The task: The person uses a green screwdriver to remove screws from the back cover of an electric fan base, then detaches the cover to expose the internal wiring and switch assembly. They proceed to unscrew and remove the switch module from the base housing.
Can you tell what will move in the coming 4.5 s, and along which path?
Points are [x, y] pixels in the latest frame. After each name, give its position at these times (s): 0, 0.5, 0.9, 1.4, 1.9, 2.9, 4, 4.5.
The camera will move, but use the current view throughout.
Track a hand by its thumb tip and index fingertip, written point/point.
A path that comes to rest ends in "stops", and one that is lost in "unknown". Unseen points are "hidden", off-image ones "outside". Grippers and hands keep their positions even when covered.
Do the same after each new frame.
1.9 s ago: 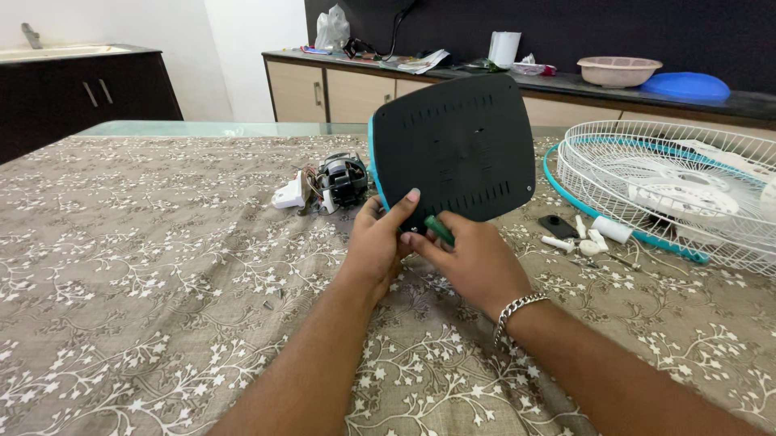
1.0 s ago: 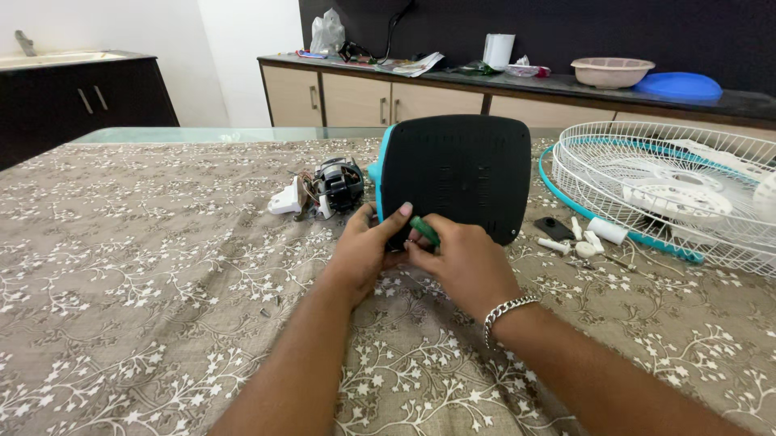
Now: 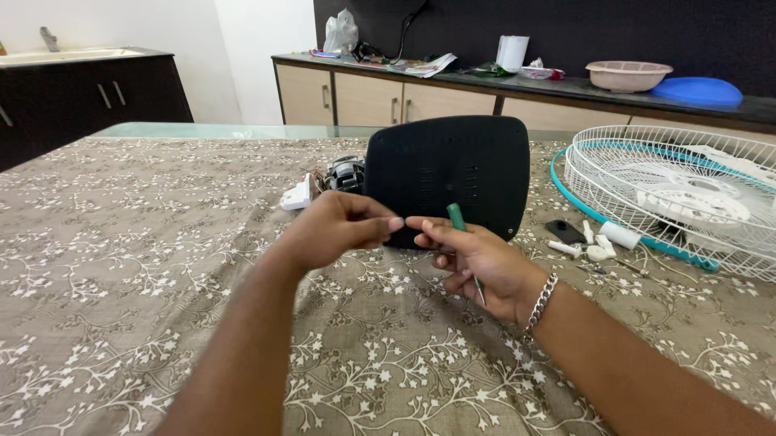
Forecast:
green screwdriver: [463, 242] [539, 193] [548, 213] [528, 227] [537, 221] [534, 209] [551, 197] [544, 199]
black vented base cover: [447, 180] [447, 180] [445, 184] [436, 164] [422, 152] [412, 153] [423, 152] [425, 152]
small silver screw: [510, 230] [510, 230] [507, 230] [498, 222] [502, 206] [492, 201] [499, 207] [500, 208]
left hand: [394, 228]/[389, 230] [285, 281]/[274, 284] [389, 230]/[387, 255] [428, 211]/[415, 224] [462, 199]/[449, 194] [467, 199]/[448, 191] [476, 202]/[444, 189] [476, 204]/[441, 190]
right hand: [434, 228]/[413, 226] [510, 190]/[510, 194] [508, 207]/[520, 205] [503, 200]/[506, 198] [528, 189]/[516, 203] [513, 213]/[516, 205] [532, 200]/[531, 181] [520, 206]/[522, 190]

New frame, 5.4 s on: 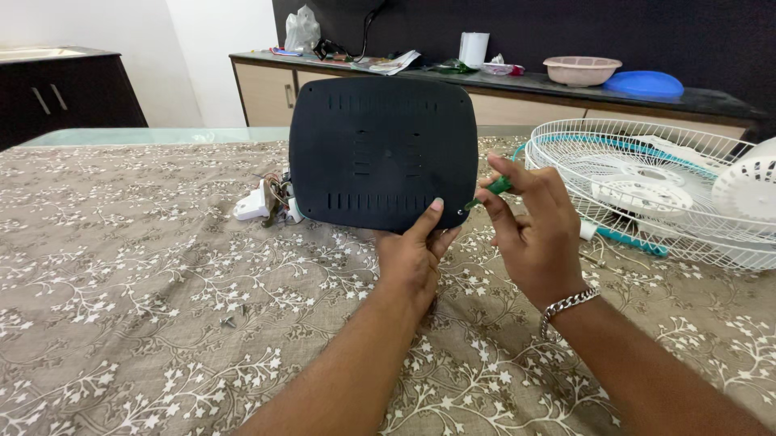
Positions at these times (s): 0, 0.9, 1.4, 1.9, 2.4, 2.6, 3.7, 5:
right hand: [482, 197]/[490, 159] [485, 210]/[480, 186] [478, 207]/[483, 173] [498, 197]/[498, 171] [486, 203]/[483, 171] [480, 203]/[480, 169] [482, 198]/[482, 167] [484, 195]/[495, 147]

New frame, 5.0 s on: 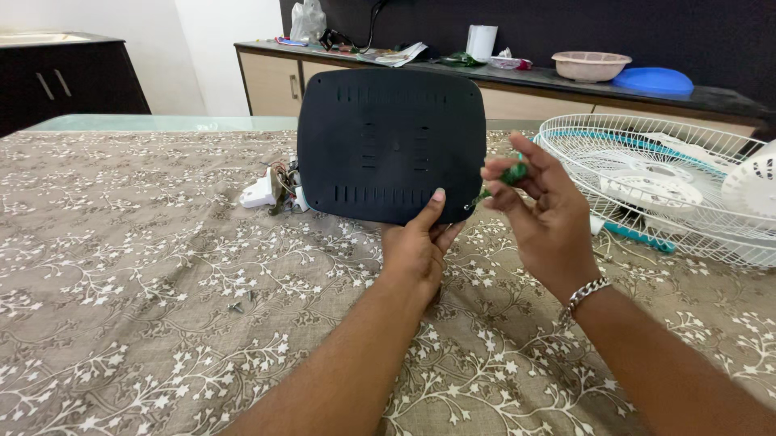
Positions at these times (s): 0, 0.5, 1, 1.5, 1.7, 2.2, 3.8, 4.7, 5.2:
green screwdriver: [504, 179] [495, 219] [489, 221] [498, 215] [495, 218] [472, 225] [401, 207] [513, 256] [508, 199]
black vented base cover: [393, 147] [400, 153] [407, 156] [425, 156] [423, 154] [465, 140] [435, 144] [440, 157] [417, 189]
turquoise fan base housing: hidden hidden hidden [342, 168] [351, 165] [421, 137] [377, 141] [401, 207] hidden
left hand: [442, 197]/[420, 190] [445, 204]/[427, 196] [451, 209]/[435, 204] [416, 184]/[428, 209] [425, 202]/[396, 212] [301, 79]/[308, 92] unknown
right hand: [496, 189]/[509, 140] [468, 212]/[490, 249] [472, 223]/[486, 226] [475, 216]/[479, 210] [467, 223]/[474, 217] [445, 228]/[450, 228] [374, 211]/[377, 212] [476, 204]/[480, 217] [487, 196]/[494, 187]

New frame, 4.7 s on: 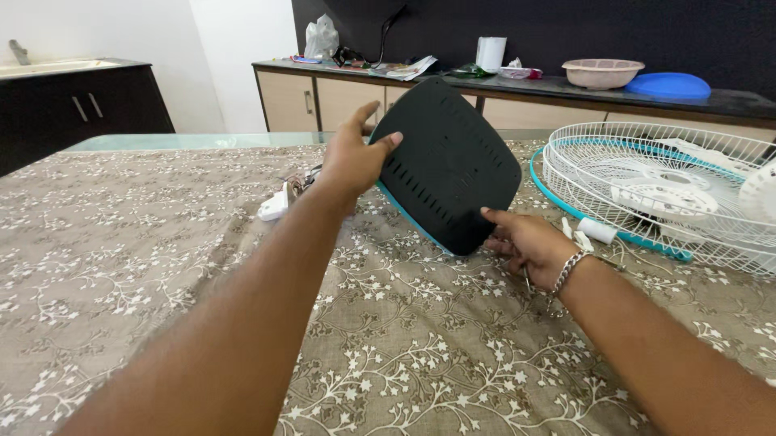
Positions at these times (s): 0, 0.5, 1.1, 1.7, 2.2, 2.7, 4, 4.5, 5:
green screwdriver: [523, 264] [515, 207] [547, 100] [476, 77] [465, 81] [497, 74] [527, 243] [499, 285] [464, 271]
black vented base cover: [446, 167] [425, 199] [425, 196] [422, 196] [423, 197] [432, 204] [421, 290] [400, 333] [397, 340]
turquoise fan base housing: [409, 217] hidden hidden hidden hidden hidden [415, 200] stops
left hand: [397, 138]/[374, 103] [392, 177]/[345, 161] [435, 158]/[422, 124] [426, 159]/[422, 122] [430, 160]/[423, 124] [437, 170]/[422, 132] [314, 275]/[314, 259] [244, 337]/[253, 286] [258, 345]/[269, 305]
right hand: [484, 213]/[488, 225] [494, 204]/[501, 196] [595, 45]/[562, 74] [486, 17]/[471, 27] [454, 48]/[449, 47] [493, 19]/[485, 34] [501, 266]/[493, 248] [492, 300]/[482, 297] [444, 293]/[443, 285]

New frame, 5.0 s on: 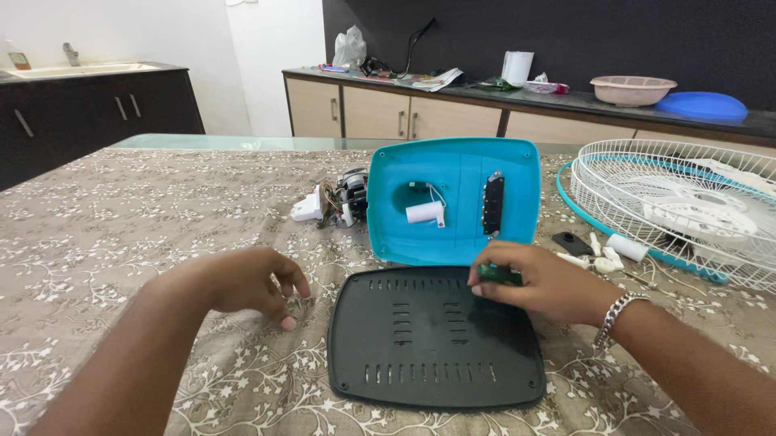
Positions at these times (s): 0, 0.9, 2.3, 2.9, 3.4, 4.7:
green screwdriver: [498, 275] [461, 305] [521, 277] [446, 304] [379, 333] [494, 235]
black vented base cover: [433, 333] [433, 333] [437, 341] [332, 337] [244, 335] [168, 330]
left hand: [297, 332]/[307, 297] [277, 318]/[278, 316] [337, 324]/[324, 322] [277, 279]/[285, 273] [239, 262]/[249, 255] [429, 224]/[384, 169]
right hand: [478, 295]/[476, 288] [443, 325]/[444, 313] [492, 297]/[514, 286] [426, 329]/[446, 319] [357, 362]/[373, 342] [492, 224]/[489, 229]

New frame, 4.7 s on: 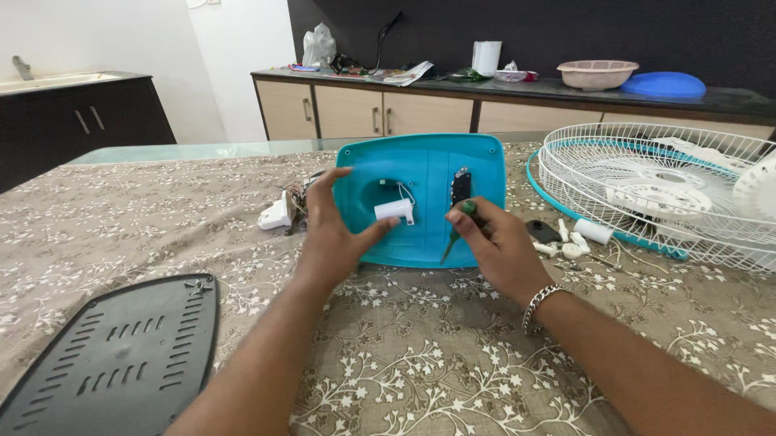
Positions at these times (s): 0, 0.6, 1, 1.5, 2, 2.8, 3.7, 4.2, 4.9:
green screwdriver: [458, 229] [457, 203] [436, 234] [433, 251] [429, 260] [426, 259] [432, 258] [440, 231] [436, 235]
left hand: [392, 223]/[342, 170] [395, 237]/[358, 185] [403, 234]/[388, 192] [417, 230]/[409, 199] [411, 235]/[406, 209] [408, 234]/[407, 209] [410, 232]/[408, 214] [412, 237]/[401, 194] [388, 236]/[387, 205]
right hand: [455, 218]/[453, 222] [462, 204]/[460, 212] [449, 227]/[421, 220] [441, 239]/[418, 250] [434, 246]/[409, 255] [433, 243]/[408, 253] [430, 240]/[416, 250] [443, 230]/[438, 237] [429, 240]/[441, 232]

